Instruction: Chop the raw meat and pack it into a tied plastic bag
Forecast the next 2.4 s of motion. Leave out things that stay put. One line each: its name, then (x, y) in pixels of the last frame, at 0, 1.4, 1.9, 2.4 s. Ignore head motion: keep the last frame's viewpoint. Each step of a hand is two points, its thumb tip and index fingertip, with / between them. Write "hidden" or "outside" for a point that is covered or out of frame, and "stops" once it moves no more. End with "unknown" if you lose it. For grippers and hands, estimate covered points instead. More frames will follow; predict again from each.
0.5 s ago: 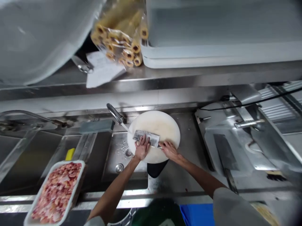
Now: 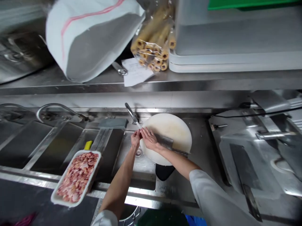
left hand: (141, 129)/(142, 131) (139, 123)/(141, 126) (137, 124)/(138, 126) (145, 120)/(147, 124)

